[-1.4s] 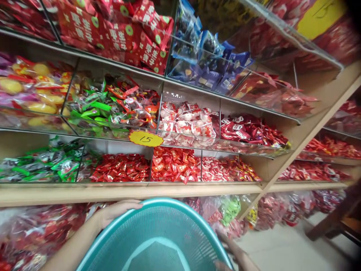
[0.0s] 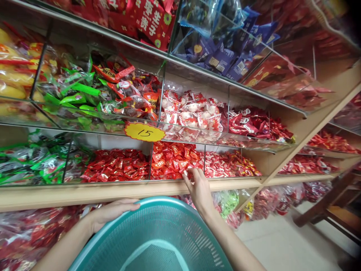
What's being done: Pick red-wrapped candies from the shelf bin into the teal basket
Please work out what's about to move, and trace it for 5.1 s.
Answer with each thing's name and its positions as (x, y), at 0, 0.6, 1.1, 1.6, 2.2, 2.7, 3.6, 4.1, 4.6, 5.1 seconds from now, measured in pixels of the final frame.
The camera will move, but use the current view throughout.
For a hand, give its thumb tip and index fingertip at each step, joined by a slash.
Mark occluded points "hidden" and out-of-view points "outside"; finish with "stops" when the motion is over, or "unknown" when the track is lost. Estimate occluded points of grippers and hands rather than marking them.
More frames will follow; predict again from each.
teal plastic basket: (152, 241) (153, 237) (146, 266) (143, 270) outside outside outside outside (149, 270) (149, 270)
red-wrapped candy: hidden hidden hidden hidden (155, 253) (150, 247) (147, 245) stops
right hand: (187, 174)/(187, 171) (189, 169)/(192, 164) (186, 168)/(190, 165) (188, 168)/(193, 162) (157, 254)/(154, 255) (155, 247)/(155, 244) (146, 256)/(143, 238) (166, 197)/(163, 186) (185, 167)/(178, 160) (176, 162)/(178, 153)

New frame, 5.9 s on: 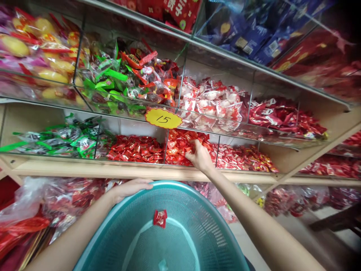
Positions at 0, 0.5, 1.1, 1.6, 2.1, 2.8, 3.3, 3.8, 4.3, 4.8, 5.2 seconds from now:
teal plastic basket: (162, 233) (162, 231) (160, 235) (159, 237) (160, 240) (159, 249) (159, 251) stops
small bunch of red-wrapped candies: hidden (196, 145) (184, 148) (188, 146) (199, 143) (156, 233) (156, 233) (156, 237) (162, 236) (160, 233) (150, 240)
right hand: (187, 152)/(190, 143) (190, 151)/(193, 142) (180, 151)/(184, 146) (184, 149)/(187, 144) (192, 144)/(196, 140) (161, 236)/(156, 233) (164, 236)/(160, 224) (163, 255)/(163, 231) (178, 238)/(175, 223) (179, 231)/(170, 221) (159, 235)/(152, 231)

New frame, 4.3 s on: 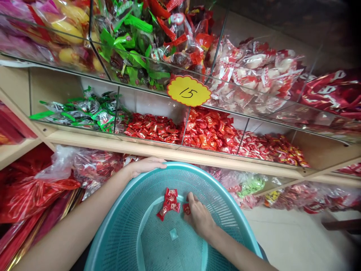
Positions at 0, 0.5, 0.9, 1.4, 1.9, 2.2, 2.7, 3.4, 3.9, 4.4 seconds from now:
teal plastic basket: (173, 224) (173, 222) (172, 223) (173, 223) (173, 213) (174, 213) (172, 213) (172, 215) (172, 221) (173, 217)
small bunch of red-wrapped candies: (174, 209) (172, 206) (164, 210) (177, 206) (179, 208) stops
few red-wrapped candies: hidden hidden hidden hidden hidden hidden hidden hidden (199, 133) (211, 125)
right hand: (189, 213)/(187, 200) (190, 207)/(182, 198) (172, 207)/(166, 204) (183, 217)/(178, 212) (190, 175)/(190, 175) (200, 135)/(210, 132) (195, 140)/(202, 133) (197, 140)/(199, 134) (198, 142)/(199, 136) (201, 129)/(212, 124)

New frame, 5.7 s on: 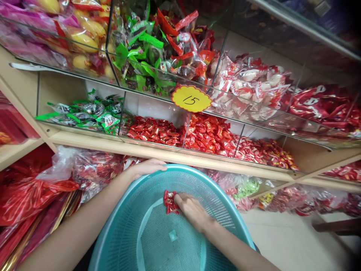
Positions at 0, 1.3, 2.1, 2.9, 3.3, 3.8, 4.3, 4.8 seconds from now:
teal plastic basket: (173, 224) (173, 204) (173, 209) (171, 211) (173, 223) stops
red candies with gold lettering: hidden hidden hidden (204, 122) (197, 163) (173, 196) (176, 197) (178, 200)
right hand: (180, 205)/(177, 207) (191, 132)/(189, 117) (189, 130)/(187, 122) (198, 125)/(199, 119) (192, 165)/(191, 155) (172, 201)/(169, 193) (180, 195)/(176, 192) (185, 207)/(180, 191)

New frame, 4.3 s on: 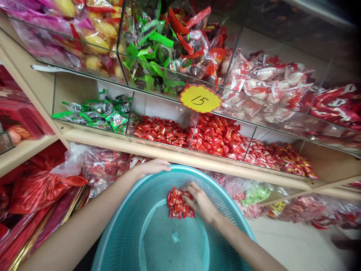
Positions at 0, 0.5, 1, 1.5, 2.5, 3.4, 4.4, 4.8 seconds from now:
teal plastic basket: (175, 225) (176, 224) (176, 211) (179, 202) (174, 212) (175, 219) (175, 216) (175, 214)
small red-wrapped candy: hidden hidden hidden hidden (219, 140) (182, 186) (177, 191) (177, 191)
right hand: (185, 196)/(181, 193) (190, 209)/(185, 193) (186, 200)/(184, 189) (206, 132)/(209, 125) (217, 145)/(218, 138) (185, 190)/(183, 184) (197, 184)/(195, 180) (209, 143)/(206, 125)

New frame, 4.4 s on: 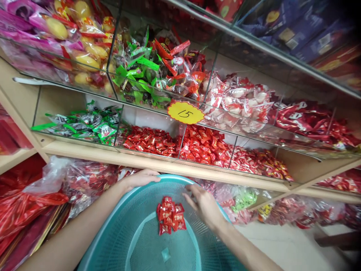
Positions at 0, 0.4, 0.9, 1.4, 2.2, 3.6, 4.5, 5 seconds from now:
teal plastic basket: (165, 230) (165, 228) (167, 227) (166, 228) (165, 234) (165, 235) (166, 220) (165, 220)
red-wrapped candy: hidden hidden hidden (201, 145) (208, 149) (166, 204) stops
right hand: (187, 194)/(185, 190) (197, 152)/(193, 135) (196, 148)/(194, 143) (198, 148)/(195, 143) (204, 154)/(202, 146) (169, 214)/(163, 198) (199, 135)/(204, 135) (199, 142)/(200, 136)

